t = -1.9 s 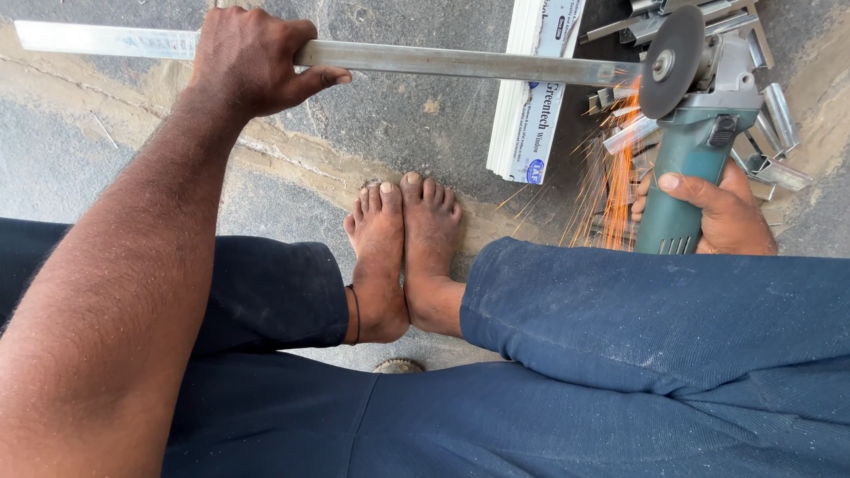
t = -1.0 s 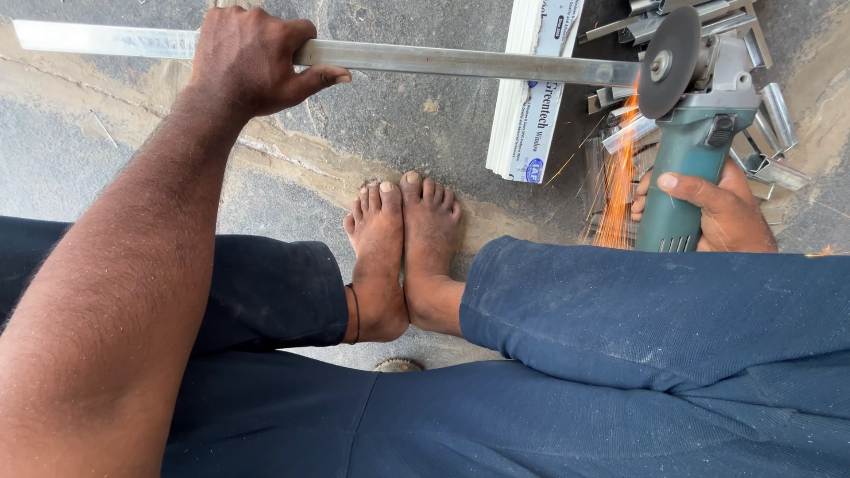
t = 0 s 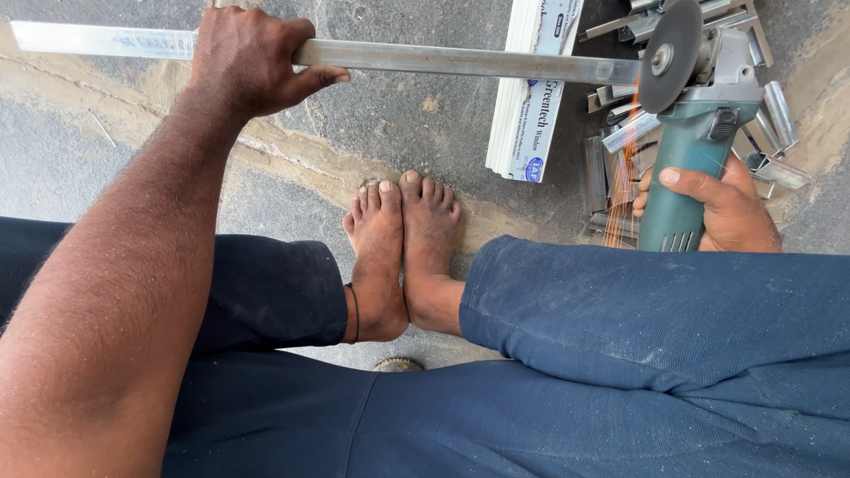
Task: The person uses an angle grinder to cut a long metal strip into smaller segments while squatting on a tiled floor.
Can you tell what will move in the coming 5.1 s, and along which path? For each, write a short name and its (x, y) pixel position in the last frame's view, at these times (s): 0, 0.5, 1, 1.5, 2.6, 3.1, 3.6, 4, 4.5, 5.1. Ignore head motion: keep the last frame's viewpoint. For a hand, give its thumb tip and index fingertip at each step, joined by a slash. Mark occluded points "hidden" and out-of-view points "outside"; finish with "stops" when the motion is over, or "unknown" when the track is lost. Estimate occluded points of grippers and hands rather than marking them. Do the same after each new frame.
right hand: (665, 176)/(671, 142) (667, 171)/(675, 135) (667, 170)/(675, 136) (671, 164)/(675, 127) (673, 185)/(671, 157) stops

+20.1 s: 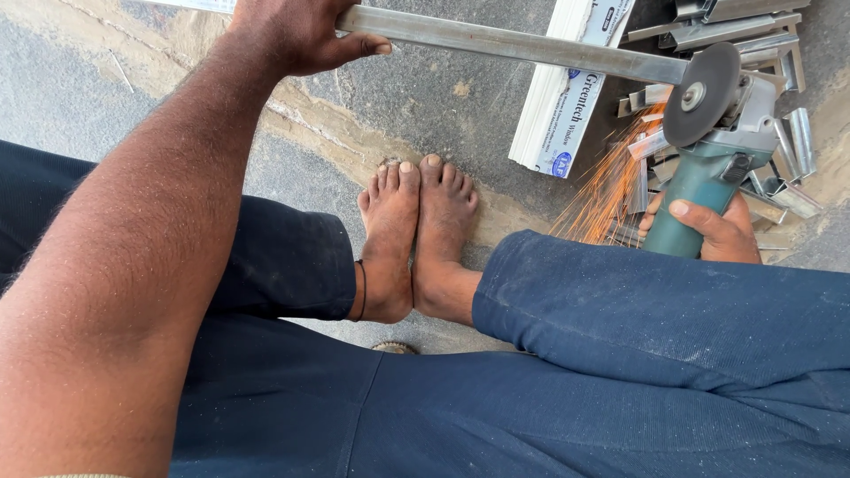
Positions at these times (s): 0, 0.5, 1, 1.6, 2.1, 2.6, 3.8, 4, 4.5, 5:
teal angle grinder: (709, 158) (706, 161) (704, 162) (714, 153) (716, 151) (716, 147) (708, 142) (727, 149) (744, 142) (709, 150)
long silver metal strip: (420, 29) (420, 30) (418, 29) (418, 28) (419, 28) (419, 28) (417, 30) (423, 36) (458, 36) (469, 37)
left hand: (384, 53)/(351, 19) (385, 53)/(351, 21) (380, 53)/(349, 19) (381, 52)/(348, 19) (381, 53)/(347, 21) (380, 52)/(342, 21) (381, 53)/(349, 19) (380, 54)/(336, 30) (431, 59)/(387, 37) (458, 60)/(430, 29)
right hand: (678, 206)/(676, 180) (677, 209)/(683, 176) (674, 210)/(677, 181) (685, 203)/(688, 172) (686, 200)/(687, 169) (687, 199)/(688, 170) (677, 187)/(682, 156) (695, 188)/(689, 174) (704, 200)/(687, 178) (681, 201)/(672, 177)

